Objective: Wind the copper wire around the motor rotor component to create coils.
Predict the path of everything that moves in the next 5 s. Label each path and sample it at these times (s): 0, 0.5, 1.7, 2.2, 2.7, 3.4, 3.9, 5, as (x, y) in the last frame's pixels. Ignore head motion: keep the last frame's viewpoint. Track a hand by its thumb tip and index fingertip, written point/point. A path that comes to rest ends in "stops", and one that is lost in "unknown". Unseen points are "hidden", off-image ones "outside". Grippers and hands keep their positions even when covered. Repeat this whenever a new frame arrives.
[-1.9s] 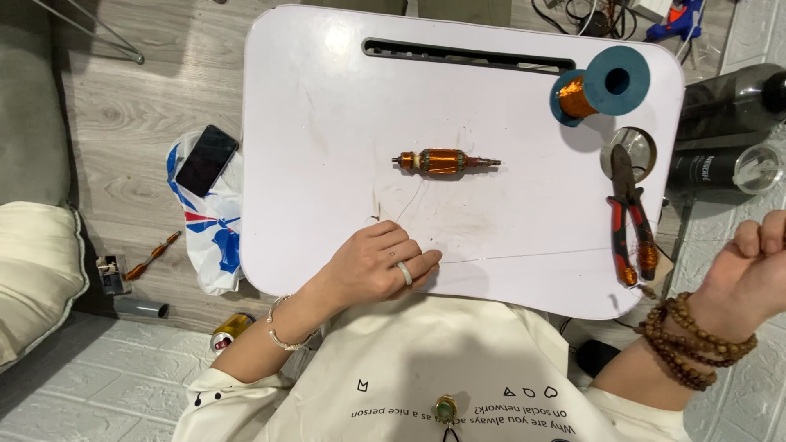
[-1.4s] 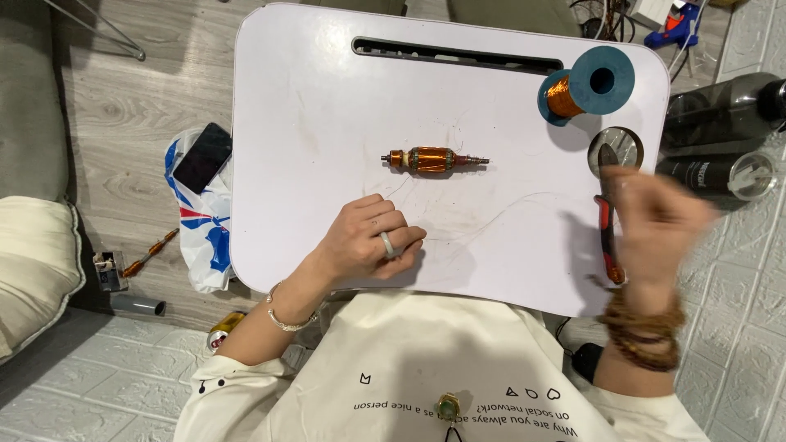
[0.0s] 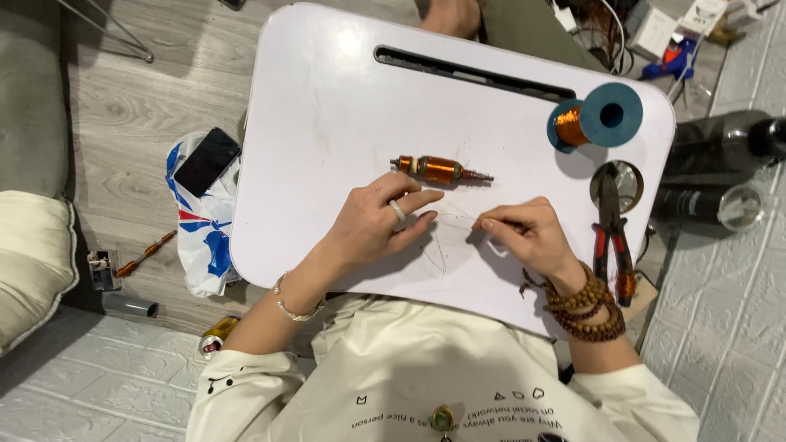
copper-wound motor rotor: (438, 169) (438, 169) (438, 169) (459, 164) (461, 150) (458, 135) (453, 134) (447, 150)
thin copper wire strand: (442, 239) (452, 257) (451, 218) (440, 221) (440, 204) (441, 233) (451, 243) (458, 239)
left hand: (433, 219)/(436, 202) (452, 232)/(449, 225) (403, 194)/(415, 186) (436, 169)/(443, 155) (439, 168)/(443, 150) (433, 160)/(450, 147) (429, 162)/(448, 151) (428, 172)/(434, 157)
right hand: (479, 229)/(470, 233) (457, 232)/(450, 243) (499, 204)/(491, 207) (503, 190)/(497, 186) (500, 187)/(496, 185) (504, 185)/(500, 184) (522, 180)/(511, 182) (509, 181)/(502, 184)

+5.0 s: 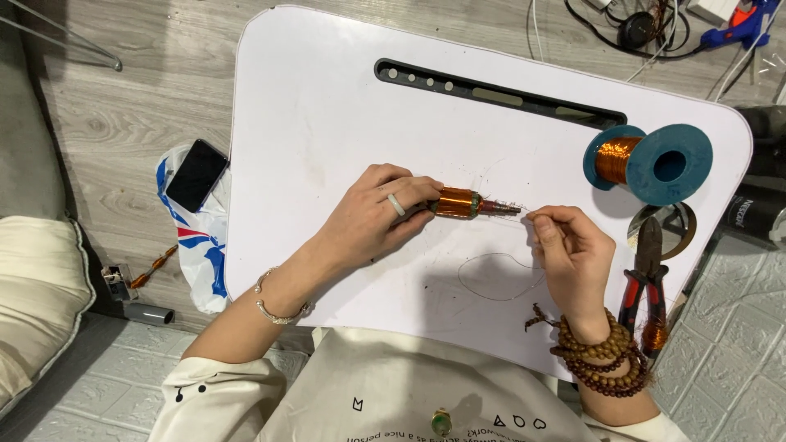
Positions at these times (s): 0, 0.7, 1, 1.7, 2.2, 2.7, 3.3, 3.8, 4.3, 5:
copper-wound motor rotor: (456, 204) (454, 203) (458, 191) (455, 194) (453, 192) (452, 193) (459, 181) (461, 186) (460, 190) (460, 193)
thin copper wire strand: (473, 285) (469, 275) (470, 269) (468, 274) (464, 272) (465, 272) (465, 276) (461, 279) (453, 288) (448, 296)
left hand: (435, 211)/(441, 195) (435, 211)/(442, 191) (432, 205)/(442, 180) (435, 202)/(453, 190) (430, 201)/(454, 192) (430, 201)/(453, 191) (428, 194)/(455, 181) (443, 197)/(457, 178) (442, 201)/(452, 179) (444, 203)/(453, 183)
right hand: (538, 215)/(530, 217) (538, 212)/(526, 210) (537, 206)/(525, 207) (534, 209)/(525, 204) (532, 208)/(524, 201) (534, 208)/(527, 201) (539, 202)/(528, 199) (532, 212)/(522, 212) (518, 213)/(508, 209) (513, 218)/(501, 216)

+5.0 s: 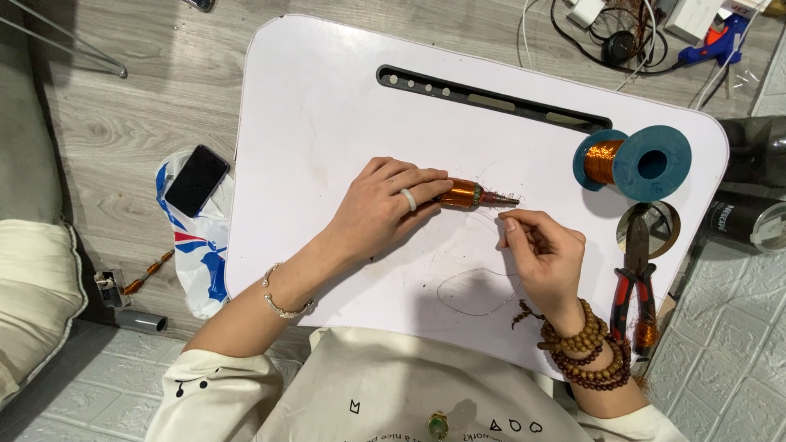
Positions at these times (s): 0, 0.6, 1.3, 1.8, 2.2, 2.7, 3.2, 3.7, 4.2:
thin copper wire strand: (447, 297) (455, 295) (449, 288) (442, 286) (447, 290) (450, 290) (445, 285) (435, 284) (425, 283)
left hand: (442, 204)/(451, 184) (441, 204)/(451, 184) (442, 207)/(451, 187) (440, 208)/(448, 185) (441, 210)/(448, 186) (441, 212)/(446, 189) (441, 211)/(447, 187) (441, 211)/(447, 189) (441, 204)/(439, 196)
right hand: (510, 219)/(498, 217) (504, 218)/(499, 209) (489, 209)/(483, 209) (496, 212)/(492, 212) (491, 214)/(491, 211) (489, 211)/(486, 213) (498, 212)/(497, 212) (503, 216)/(500, 215) (494, 220)/(496, 211)

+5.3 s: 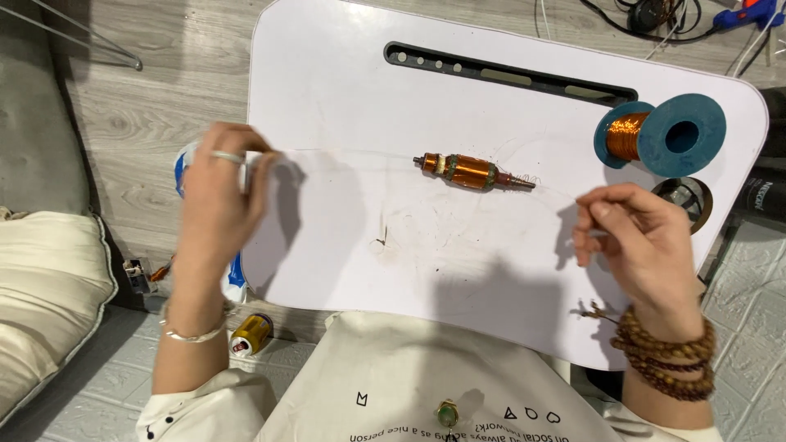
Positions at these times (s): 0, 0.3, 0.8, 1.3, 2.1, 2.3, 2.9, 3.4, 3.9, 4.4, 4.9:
copper-wound motor rotor: (469, 172) (466, 168) (469, 160) (475, 176) (476, 161) (477, 154) (469, 156) (467, 161) (469, 170) (474, 170) (474, 176)
thin copper wire strand: (362, 153) (339, 151) (382, 172) (402, 187) hidden hidden (388, 121) (386, 134) (392, 137) (393, 137) (394, 146)
left hand: (265, 152)/(261, 148) (99, 146)/(98, 144) (240, 185)/(241, 154) (382, 195)/(383, 193) (485, 233)/(465, 243) (484, 176)/(466, 141) (489, 171)/(482, 122) (477, 183)/(469, 129) (484, 185)/(479, 146) (493, 186)/(490, 146) (469, 186)/(486, 149)
right hand: (591, 210)/(577, 205) (533, 192)/(526, 173) (508, 187)/(517, 161) (508, 180)/(510, 169) (480, 221)/(461, 224) (474, 224)/(458, 228) (487, 206)/(502, 176) (480, 191)/(488, 229) (477, 192)/(487, 234) (481, 194)/(487, 230) (477, 220)/(489, 244)

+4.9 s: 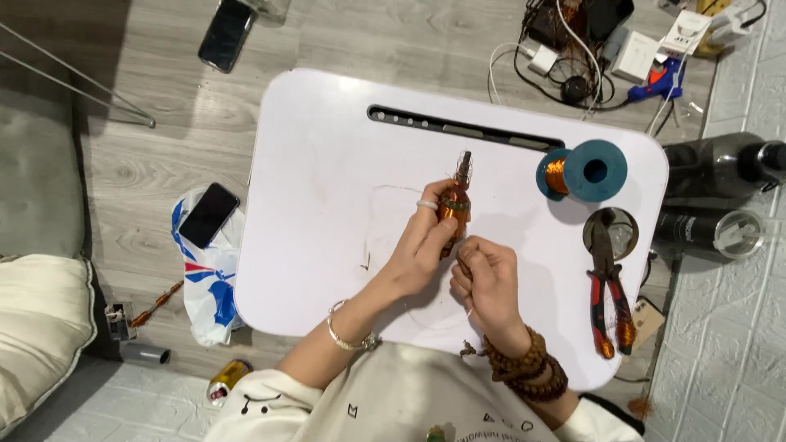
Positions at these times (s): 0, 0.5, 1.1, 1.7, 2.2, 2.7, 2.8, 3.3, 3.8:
copper-wound motor rotor: (454, 211) (448, 208) (445, 232) (413, 230) (399, 219) (368, 209) stops
thin copper wire strand: (387, 188) (472, 236) (492, 223) (496, 210) (505, 210) (506, 208) (511, 210) (519, 212) (525, 217)
left hand: (451, 217)/(463, 188) (452, 224)/(458, 186) (454, 250)/(472, 219) (419, 248)/(439, 229) (403, 232)/(425, 207) (371, 220)/(395, 198) (368, 221)/(391, 198) (365, 220)/(387, 202) (364, 221)/(385, 203)
right hand: (459, 249)/(471, 269) (497, 242)/(492, 240) (521, 212)/(521, 214) (539, 205)/(548, 202) (575, 209)/(583, 208) (643, 215)/(650, 212) (655, 214)/(659, 214) (691, 214)/(693, 221) (718, 232)/(717, 239)

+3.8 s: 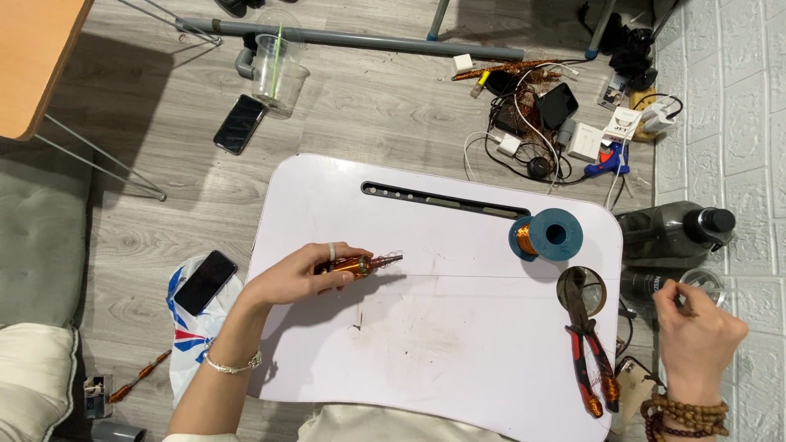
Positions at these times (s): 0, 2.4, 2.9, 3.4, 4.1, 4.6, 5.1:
copper-wound motor rotor: (351, 266) (391, 234) (395, 233) (389, 234) (382, 237) (376, 233) (376, 233)
thin copper wire strand: (504, 276) hidden hidden (490, 239) (458, 264) (429, 375) (425, 269)
left hand: (353, 276)/(373, 261) (382, 242)/(384, 242) (386, 241)/(386, 242) (385, 244)/(390, 236) (406, 250)/(407, 250) (412, 265)/(415, 255) (423, 266)/(421, 264)

